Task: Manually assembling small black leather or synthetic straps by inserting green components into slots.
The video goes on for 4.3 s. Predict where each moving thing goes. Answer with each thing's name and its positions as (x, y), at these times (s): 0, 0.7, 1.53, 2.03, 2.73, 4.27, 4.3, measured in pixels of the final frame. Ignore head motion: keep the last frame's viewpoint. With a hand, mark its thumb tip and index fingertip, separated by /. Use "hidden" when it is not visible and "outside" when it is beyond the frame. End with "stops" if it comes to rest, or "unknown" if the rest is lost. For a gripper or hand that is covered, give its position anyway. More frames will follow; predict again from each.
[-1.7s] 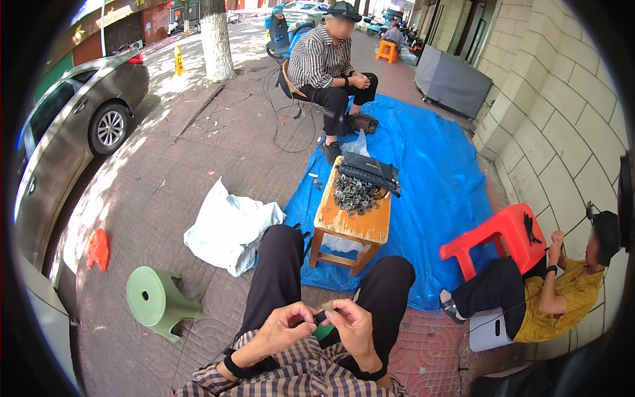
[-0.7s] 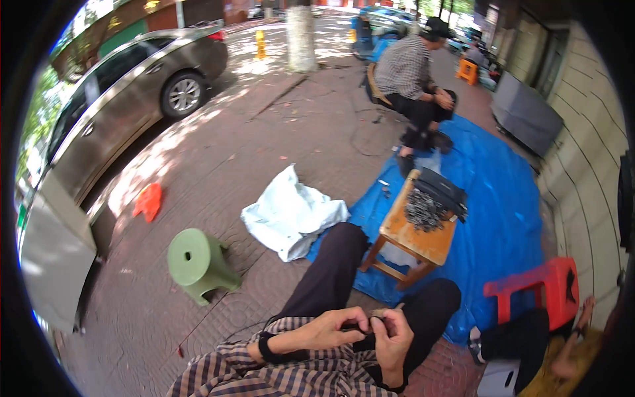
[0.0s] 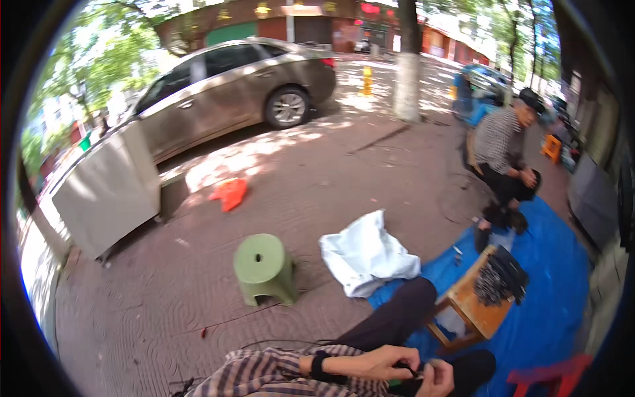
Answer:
small black strap with buckle: (417, 372) (397, 357) (403, 361) (406, 360) (401, 359) (389, 358) (379, 357)
left hand: (408, 374)/(410, 367) (388, 359)/(388, 354) (396, 367)/(398, 360) (400, 361)/(398, 354) (398, 364)/(404, 356) (393, 363)/(394, 353) (392, 364)/(393, 355)
right hand: (427, 364)/(432, 360) (399, 364)/(408, 352) (408, 364)/(416, 357) (403, 367)/(415, 355) (407, 364)/(411, 352) (401, 357)/(402, 346) (400, 357)/(403, 346)

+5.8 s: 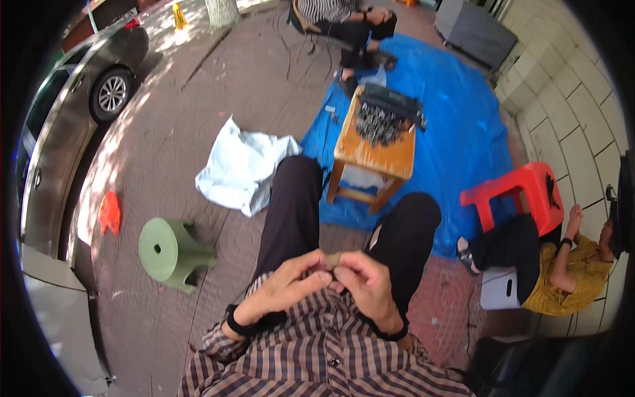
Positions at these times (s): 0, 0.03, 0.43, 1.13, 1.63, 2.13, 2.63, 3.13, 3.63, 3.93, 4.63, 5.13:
small black strap with buckle: (332, 272) (333, 272) (334, 267) (329, 269) (335, 265) (339, 271) (341, 271) (339, 274) (340, 274) (335, 272) (341, 275) (343, 263)
left hand: (327, 284)/(324, 282) (329, 278)/(326, 279) (326, 269)/(330, 271) (331, 276)/(326, 264) (333, 277)/(330, 270) (332, 274)/(329, 271) (334, 269)/(334, 269) (333, 264)/(334, 266) (332, 268)/(334, 265) (326, 259)/(335, 264) (333, 269)/(330, 282) (334, 262)/(333, 274)
right hand: (336, 276)/(330, 266) (339, 272)/(332, 262) (343, 269)/(338, 260) (337, 269)/(335, 249) (341, 262)/(341, 245) (347, 263)/(345, 251) (355, 263)/(355, 253) (348, 270)/(350, 263) (345, 271)/(346, 261) (345, 272)/(346, 258) (346, 267)/(343, 254) (353, 254)/(350, 243)

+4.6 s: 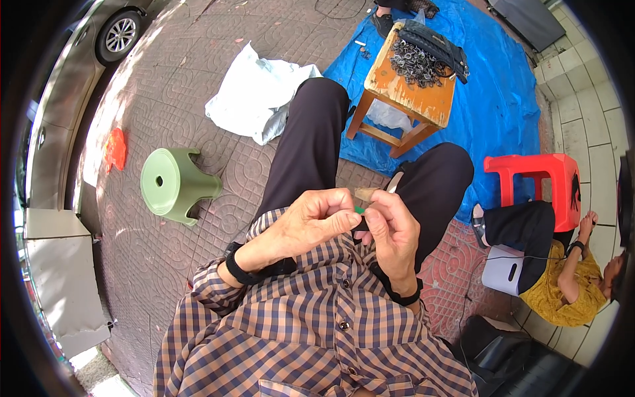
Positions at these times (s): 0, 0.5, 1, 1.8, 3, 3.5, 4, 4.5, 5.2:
small black strap with buckle: (361, 220) (365, 206) (358, 213) (358, 212) (354, 220) (353, 194) (352, 200) (346, 211) (350, 200)
left hand: (353, 213)/(347, 227) (354, 204)/(352, 217) (345, 210)/(347, 223) (349, 220)/(350, 229) (351, 226)/(348, 224) (350, 205)/(354, 185) (348, 212)/(352, 193) (358, 222)/(356, 208) (352, 211)/(350, 201)
right hand: (369, 211)/(367, 195) (379, 198)/(376, 183) (373, 206)/(367, 193) (373, 203)/(368, 190) (366, 206)/(358, 196) (403, 193)/(404, 179) (379, 203)/(375, 186) (368, 212)/(359, 189) (370, 207)/(364, 180)

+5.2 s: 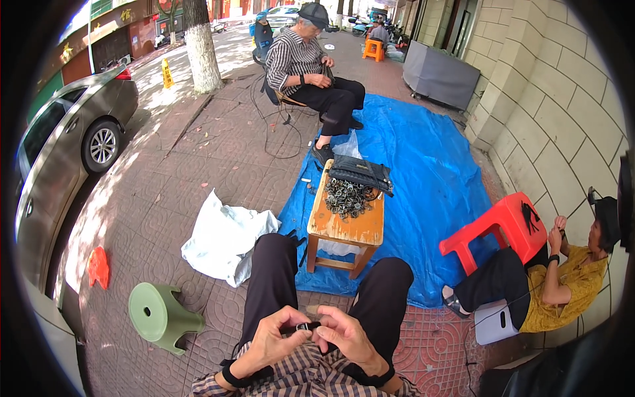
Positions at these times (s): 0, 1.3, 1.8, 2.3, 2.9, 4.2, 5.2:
small black strap with buckle: (307, 326) (307, 339) (305, 337) (308, 335) (310, 339) (317, 330) (315, 329)
left hand: (310, 333)/(307, 326) (311, 343)/(311, 337) (312, 342)/(311, 336) (314, 340)/(312, 335) (316, 345)/(314, 339) (314, 339)/(324, 345) (310, 330)/(317, 341)
right hand: (322, 328)/(315, 310) (320, 340)/(308, 322) (320, 338)/(308, 318) (323, 336)/(311, 317) (322, 338)/(310, 319) (325, 328)/(321, 312) (325, 328)/(325, 312)

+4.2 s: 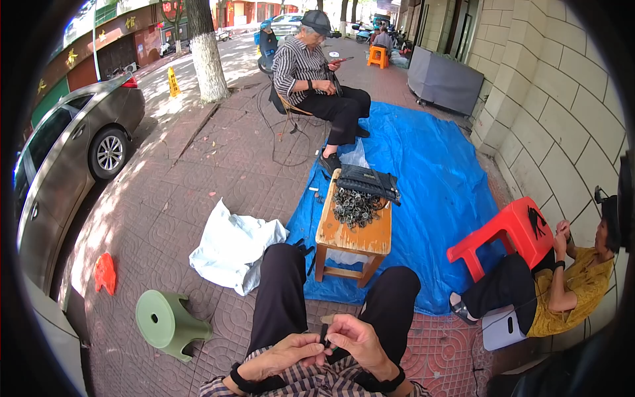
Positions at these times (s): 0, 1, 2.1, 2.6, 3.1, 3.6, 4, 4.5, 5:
small black strap with buckle: (324, 337) (322, 337) (307, 317) (309, 326) (313, 343) (306, 334) (309, 335) (312, 338) (309, 331)
left hand: (322, 347)/(331, 352) (318, 338)/(325, 348) (306, 326)/(313, 320) (316, 334)/(315, 321) (312, 344)/(309, 338) (313, 340)/(314, 332) (308, 336)/(309, 331) (306, 332)/(309, 337) (311, 329)/(312, 327)
right hand: (332, 336)/(329, 320) (332, 336)/(333, 320) (335, 329)/(340, 313) (323, 336)/(330, 317) (320, 348)/(321, 324) (314, 345)/(315, 319) stops

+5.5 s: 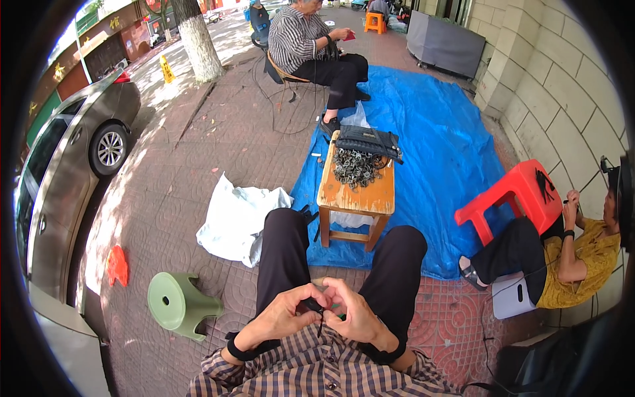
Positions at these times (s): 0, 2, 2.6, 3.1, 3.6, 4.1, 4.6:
right hand: (325, 313)/(321, 279) (332, 300)/(329, 294) (336, 299)/(332, 286) (329, 308)/(322, 296) (328, 303)/(322, 288) (328, 307)/(322, 294) (331, 309)/(323, 307)

